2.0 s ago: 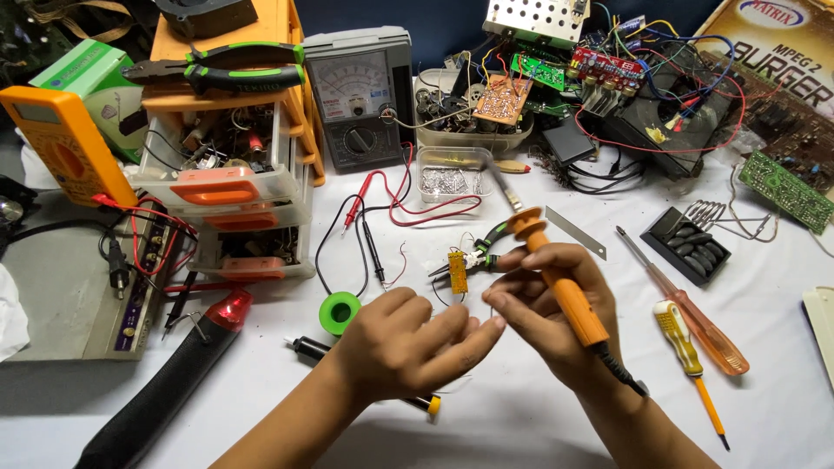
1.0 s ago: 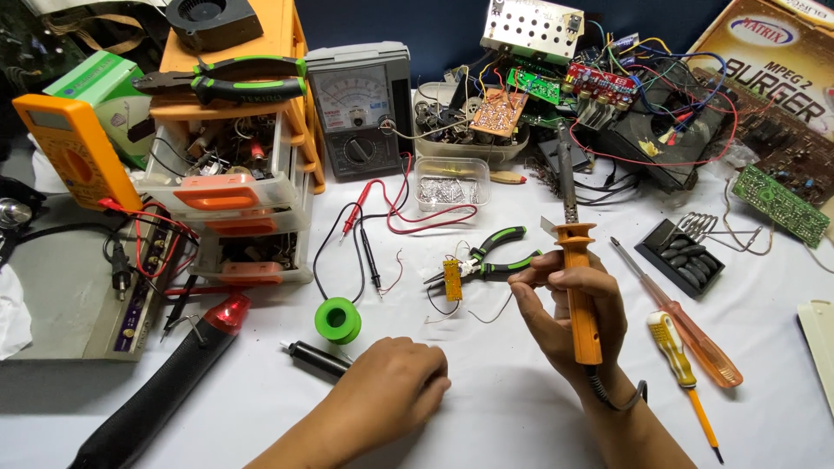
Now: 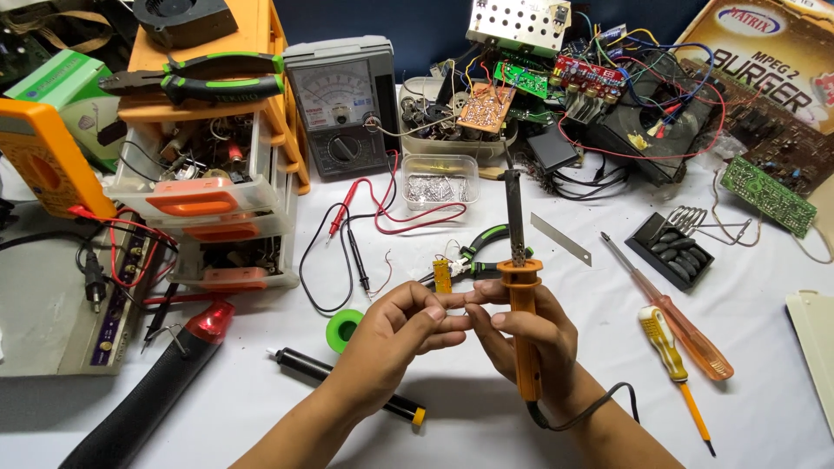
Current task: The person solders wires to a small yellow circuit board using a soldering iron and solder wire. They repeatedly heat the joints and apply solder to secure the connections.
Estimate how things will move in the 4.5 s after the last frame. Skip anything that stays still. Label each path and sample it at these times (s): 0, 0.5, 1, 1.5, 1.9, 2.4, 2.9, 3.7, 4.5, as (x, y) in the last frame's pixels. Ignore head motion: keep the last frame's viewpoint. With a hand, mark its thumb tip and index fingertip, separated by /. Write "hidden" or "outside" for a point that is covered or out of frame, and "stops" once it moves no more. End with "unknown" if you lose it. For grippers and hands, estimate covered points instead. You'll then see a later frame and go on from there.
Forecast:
orange soldering iron: (523, 297) (588, 285) (625, 291) (566, 335) (565, 329) stops
short white wire: (456, 310) (434, 311) (412, 312) stops
left hand: (442, 307)/(436, 322) (407, 310)/(405, 311) (388, 302)/(384, 306) (391, 311)/(389, 315) stops
right hand: (474, 311)/(503, 323) (593, 328)/(601, 268) (637, 289)/(628, 275) (565, 334)/(558, 324) (568, 323)/(559, 319) stops

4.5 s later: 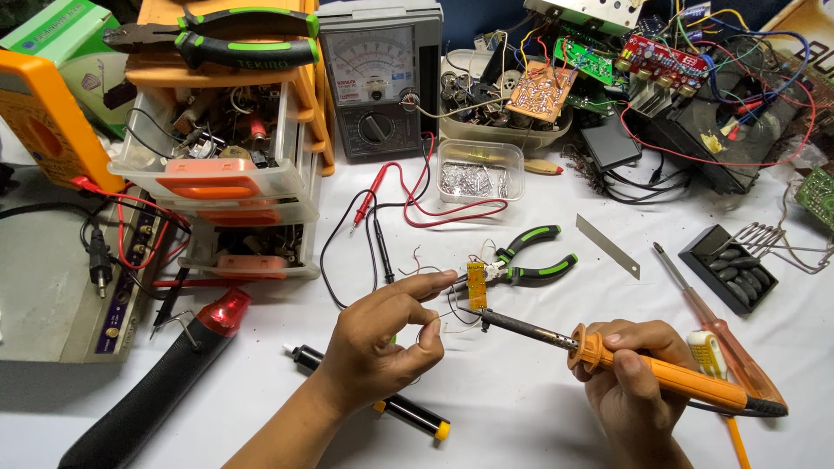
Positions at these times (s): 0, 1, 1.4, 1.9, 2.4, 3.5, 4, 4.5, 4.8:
orange soldering iron: (619, 361) (619, 361) (619, 361) (620, 362) (623, 362) (669, 332) (680, 333) (697, 319) (701, 287)
strand of solder wire: (446, 313) (445, 315) (445, 315) (445, 315) (446, 316) (441, 383) (441, 383) (441, 383) (450, 367)
left hand: (433, 325)/(429, 329) (432, 326)/(429, 331) (432, 326)/(429, 331) (431, 326)/(428, 331) (429, 327)/(428, 332) (412, 291)/(436, 263) (378, 266)/(397, 271) (445, 304)/(440, 287) (451, 314)/(454, 314)
right hand: (625, 355)/(611, 348) (623, 355)/(612, 348) (624, 357)/(612, 347) (625, 355)/(611, 348) (629, 358)/(616, 350) (693, 328)/(679, 327) (698, 326)/(688, 324) (726, 312)/(709, 312) (723, 272)/(706, 274)

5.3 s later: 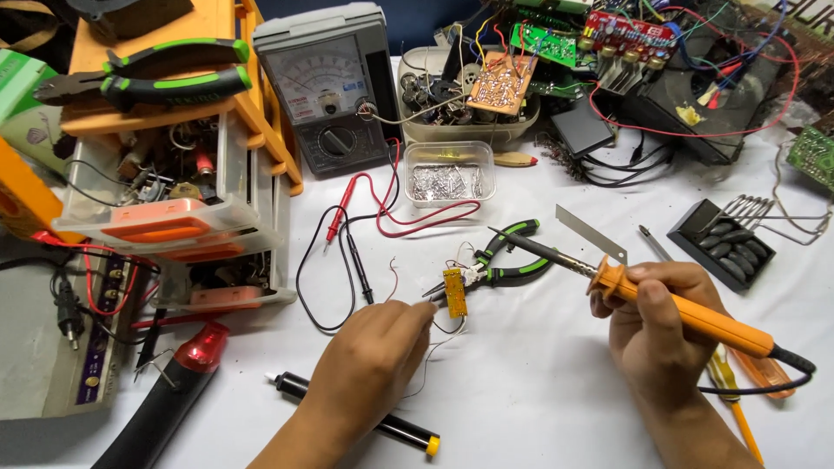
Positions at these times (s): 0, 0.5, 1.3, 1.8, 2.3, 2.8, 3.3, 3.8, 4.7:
orange soldering iron: (636, 292) (629, 299) (629, 305) (622, 310) (615, 309) (618, 317) (610, 324) (604, 330) (596, 334)
short white wire: (451, 337) (451, 337) (458, 325) (458, 328) (459, 334) (460, 326) stops
strand of solder wire: (426, 369) (492, 385) stops
left hand: (423, 326)/(430, 318) (361, 324)/(383, 282) (445, 334)/(448, 333) (449, 335)/(443, 353) (455, 349)/(461, 367) (456, 341)/(456, 362) stops
right hand: (651, 284)/(640, 280) (643, 292)/(635, 289) (644, 296)/(635, 294) (640, 302)/(632, 299) (614, 315)/(618, 300) (617, 319)/(618, 305) (607, 320)/(606, 315) (595, 326)/(595, 323) (587, 326)/(589, 326)

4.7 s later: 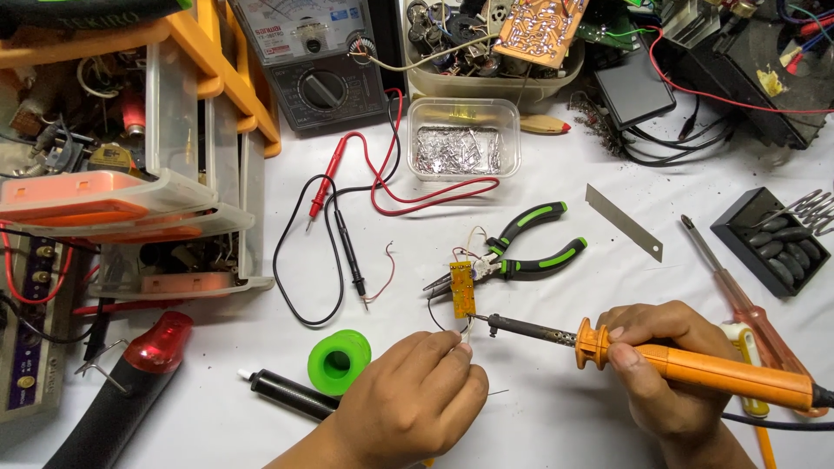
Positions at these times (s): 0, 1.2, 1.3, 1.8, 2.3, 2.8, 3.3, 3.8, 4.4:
orange soldering iron: (633, 354) (633, 353) (633, 353) (659, 349) (663, 349) (666, 348) (678, 346) (686, 333) (710, 325)
short white wire: (468, 331) (468, 330) (468, 330) (468, 330) (469, 331) (469, 330) (470, 330) (453, 364) (453, 364)
left hand: (469, 357)/(466, 375) (468, 354)/(465, 372) (468, 355)/(465, 373) (465, 352)/(464, 373) (468, 350)/(464, 373) (466, 351)/(465, 373) (463, 351)/(462, 375) (385, 346)/(382, 311) (365, 278)/(368, 249)
right hand: (622, 345)/(624, 343) (619, 343)/(623, 342) (621, 346)/(622, 342) (669, 346)/(668, 339) (679, 348)/(678, 340) (682, 349)/(680, 339) (690, 343)/(688, 336) (687, 323)/(694, 321) (708, 313)/(715, 317)

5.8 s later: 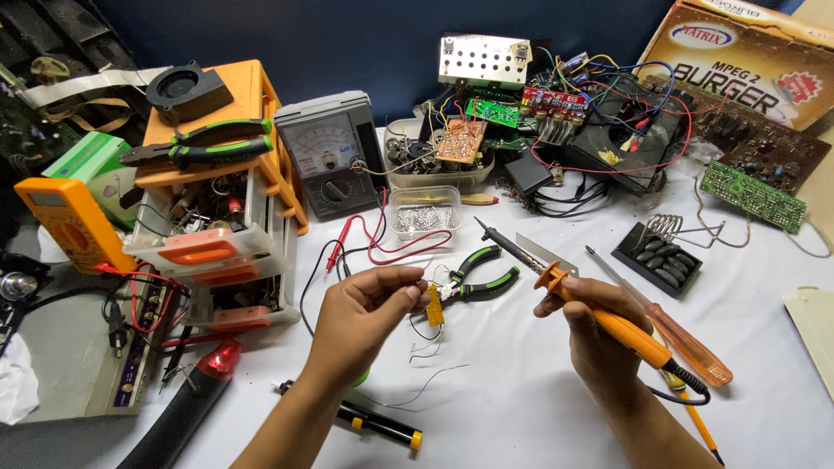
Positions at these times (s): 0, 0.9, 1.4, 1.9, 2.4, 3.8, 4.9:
orange soldering iron: (579, 297) (570, 300) (538, 326) (523, 327) (522, 328) (518, 329) (535, 296)
short red wire: (427, 278) (437, 310) (473, 325) (483, 338) (487, 344) (480, 343) (485, 298)
left hand: (415, 291)/(422, 274) (439, 319)/(440, 314) (462, 325)/(462, 327) (472, 337)/(477, 338) (471, 339)/(476, 350) (474, 337)/(470, 338) (419, 336)/(422, 333)
right hand: (574, 311)/(571, 291) (565, 313)/(561, 294) (502, 345)/(523, 330) (492, 350)/(507, 337) (495, 355)/(512, 342) (494, 351)/(510, 339) (506, 313)/(526, 308)

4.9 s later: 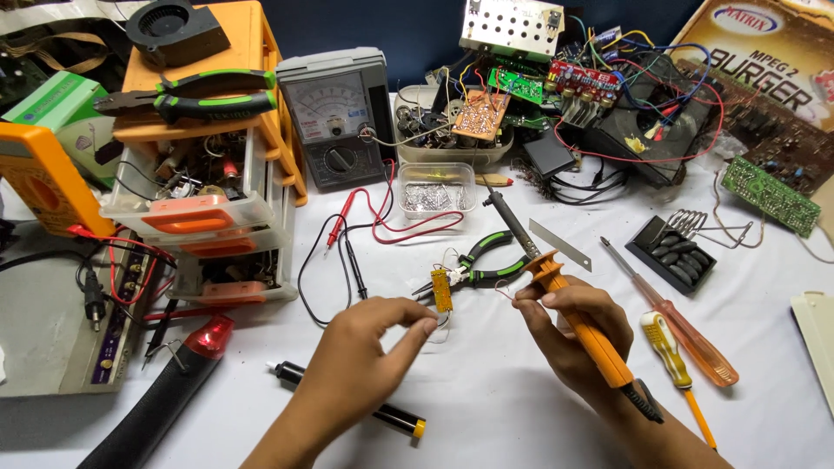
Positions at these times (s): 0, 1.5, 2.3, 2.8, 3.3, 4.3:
orange soldering iron: (560, 292) (590, 322) (560, 343) stops
short red wire: (503, 289) (371, 258) (380, 255) stops
strand of solder wire: (430, 352) (390, 300) (397, 306) stops
left hand: (433, 327)/(434, 323) (376, 306)/(372, 309) (381, 313)/(379, 320) stops
right hand: (526, 307)/(551, 305) (626, 342)/(610, 319) (588, 347)/(570, 339) (580, 343)/(563, 340) stops

